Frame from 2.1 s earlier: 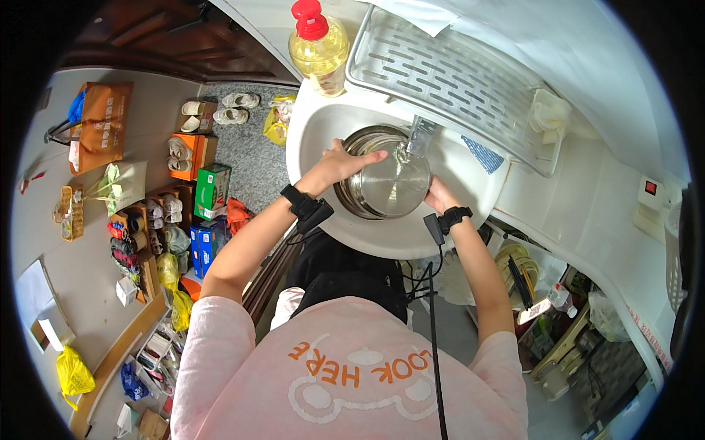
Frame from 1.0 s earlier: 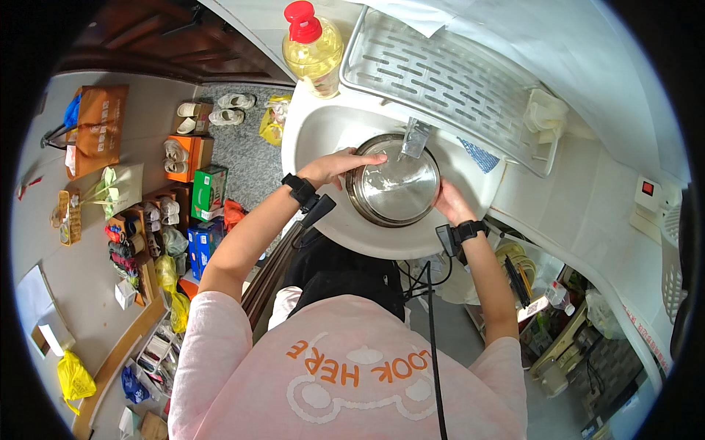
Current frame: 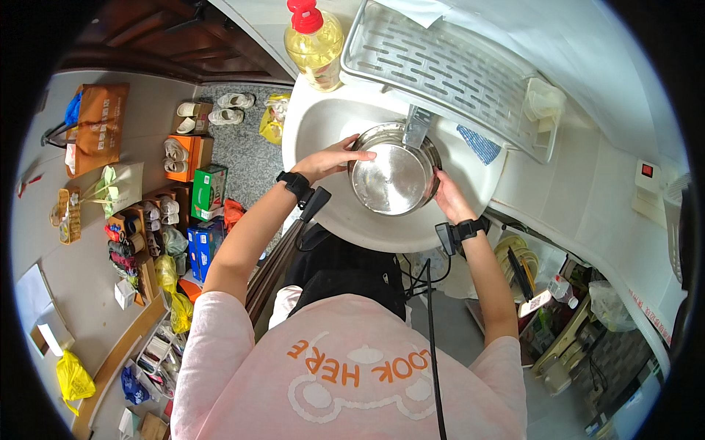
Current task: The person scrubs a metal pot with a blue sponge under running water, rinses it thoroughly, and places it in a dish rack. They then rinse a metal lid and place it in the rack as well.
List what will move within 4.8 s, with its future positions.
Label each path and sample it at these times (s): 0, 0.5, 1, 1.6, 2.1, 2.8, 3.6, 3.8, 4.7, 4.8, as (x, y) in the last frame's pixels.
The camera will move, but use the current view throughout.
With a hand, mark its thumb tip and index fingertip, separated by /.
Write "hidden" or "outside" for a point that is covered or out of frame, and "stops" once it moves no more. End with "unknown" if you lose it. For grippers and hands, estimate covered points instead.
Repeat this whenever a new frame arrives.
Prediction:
stainless steel pot: (394, 169) (388, 177) (384, 164) (402, 172) (391, 171) (403, 173) (378, 175) (369, 176) (353, 170) (352, 171)
left hand: (373, 155)/(358, 140) (384, 146)/(362, 154) (379, 149)/(349, 133) (388, 147)/(371, 141) (396, 150)/(360, 147) (390, 150)/(372, 139) (385, 159)/(339, 147) (347, 141)/(330, 148) (366, 167)/(361, 158) (365, 166)/(362, 156)
right hand: (438, 170)/(428, 169) (430, 173)/(418, 174) (428, 165)/(417, 165) (444, 176)/(438, 176) (430, 170)/(418, 170) (447, 183)/(439, 184) (420, 175)/(405, 173) (409, 176)/(394, 175) (420, 165)/(403, 180) (419, 163)/(401, 179)

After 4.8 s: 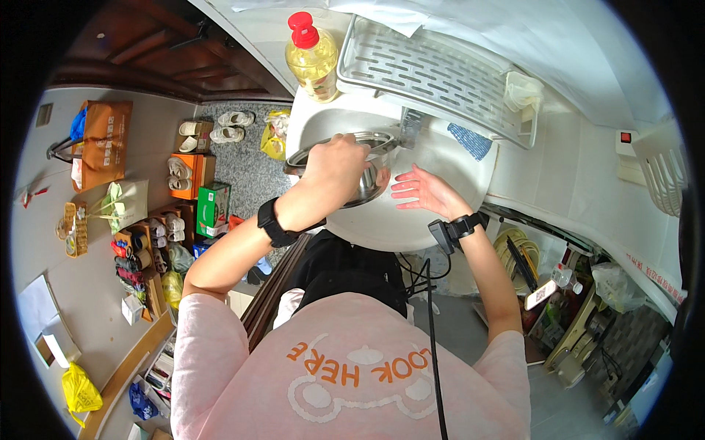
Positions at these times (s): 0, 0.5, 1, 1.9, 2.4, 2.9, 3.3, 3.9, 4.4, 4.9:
stainless steel pot: (352, 172) (370, 170) (371, 172) (385, 181) (357, 173) (354, 161) (361, 170) (358, 156) (356, 161) (359, 162)
left hand: (363, 166)/(360, 157) (355, 203)/(369, 197) (322, 180)/(337, 177) (355, 161)/(354, 146) (330, 168)/(318, 171) (324, 168)/(313, 176) (328, 170)/(316, 175) (333, 181)/(325, 179) (330, 174)/(322, 176) (334, 178)/(322, 179)
right hand: (415, 164)/(399, 180) (406, 168)/(401, 172) (413, 176)/(412, 173) (422, 188)/(424, 191) (386, 151)/(391, 145) (386, 160)/(387, 158) (394, 163)/(394, 160) (383, 167)/(389, 155) (386, 158)/(390, 152) (387, 163)/(388, 156)

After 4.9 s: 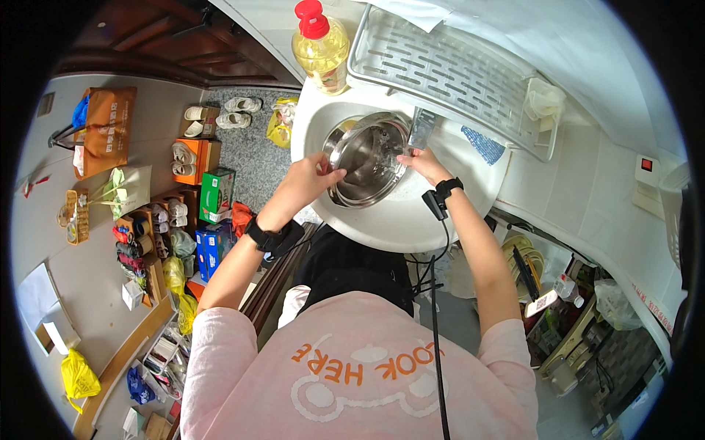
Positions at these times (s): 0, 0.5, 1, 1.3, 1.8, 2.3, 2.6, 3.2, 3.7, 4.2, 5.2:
stainless steel pot: (367, 158) (365, 151) (370, 165) (369, 154) (371, 162) (367, 154) (371, 167) (360, 149) (352, 148) (352, 155) (400, 181)
left hand: (340, 175)/(327, 175) (347, 185)/(338, 184) (349, 168)/(336, 170) (355, 177)/(343, 180) (357, 177)/(339, 183) (353, 189)/(342, 192) (355, 174)/(336, 173) (347, 180)/(336, 179) (337, 201)/(326, 195) (336, 196)/(327, 195) (384, 145)/(377, 143)
right hand: (396, 159)/(397, 153) (388, 162)/(391, 153) (400, 154)/(401, 145) (391, 164)/(393, 153) (398, 155)/(400, 141) (388, 164)/(391, 153) (397, 153)/(399, 144) (371, 167)/(372, 165) (368, 151)/(367, 142) (381, 149)/(381, 144) (431, 185)/(432, 184)

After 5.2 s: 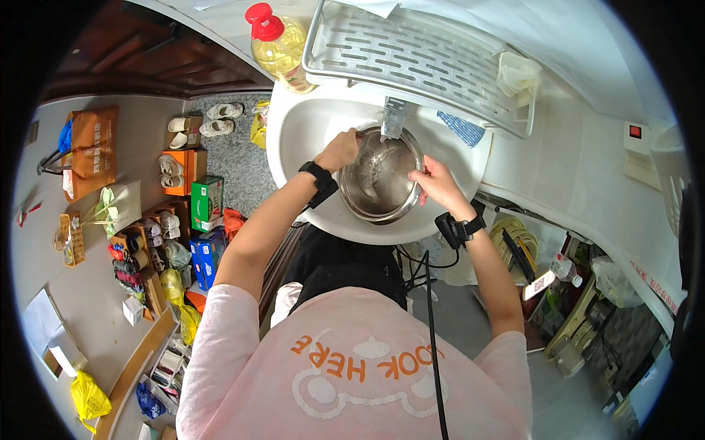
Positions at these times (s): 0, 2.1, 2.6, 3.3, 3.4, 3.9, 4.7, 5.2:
stainless steel pot: (380, 173) (402, 167) (401, 174) (403, 166) (393, 165) (349, 159) (320, 148) (339, 162)
left hand: (362, 137)/(356, 136) (372, 145)/(376, 138) (380, 141)/(387, 128) (372, 140)/(365, 139) (362, 141)/(354, 141) (326, 165)/(317, 165) (327, 200)/(328, 193) (301, 159)/(291, 163)
right hand: (411, 173)/(413, 172) (426, 198)/(425, 198) (424, 192)/(423, 187) (438, 190)/(441, 197) (431, 188)/(435, 190) (387, 162)/(389, 159) (358, 133)/(347, 133) (376, 136)/(373, 140)

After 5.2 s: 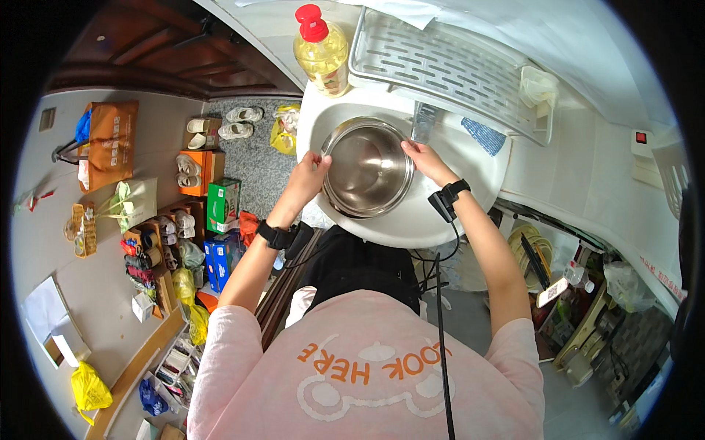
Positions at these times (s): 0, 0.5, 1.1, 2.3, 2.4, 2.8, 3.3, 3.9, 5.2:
stainless steel pot: (366, 166) (385, 164) (377, 158) (363, 154) (367, 157) (386, 167) (393, 171) (388, 175) (390, 176)
left hand: (330, 160)/(320, 165) (350, 172)/(346, 171) (342, 170)/(334, 169) (303, 191)/(297, 188) (303, 188)/(300, 186) (304, 189)/(303, 196) (317, 194)/(313, 200) (327, 200)/(320, 203) (325, 200)/(325, 203)
right hand: (402, 142)/(398, 146) (437, 155)/(437, 146) (431, 148)/(425, 118) (432, 179)/(431, 170) (443, 182)/(439, 173) (466, 193)/(459, 185) (465, 197)/(460, 190) (450, 197)/(446, 191) (448, 199)/(446, 193)

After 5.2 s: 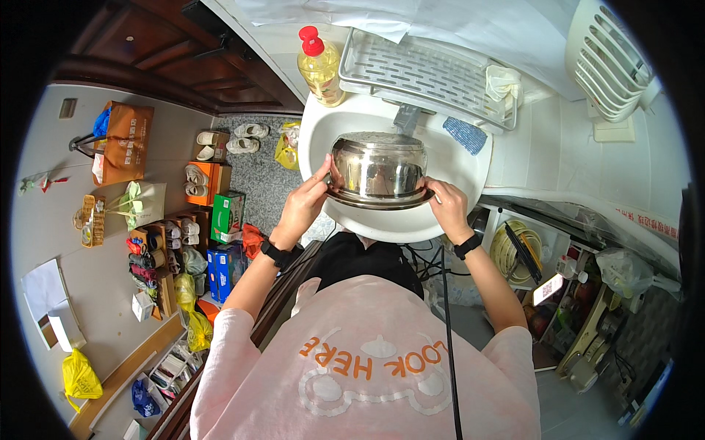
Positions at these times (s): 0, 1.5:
stainless steel pot: (378, 170) (419, 231)
left hand: (321, 191)/(321, 192) (365, 206)/(360, 201)
right hand: (433, 192)/(429, 185) (476, 254)/(481, 245)

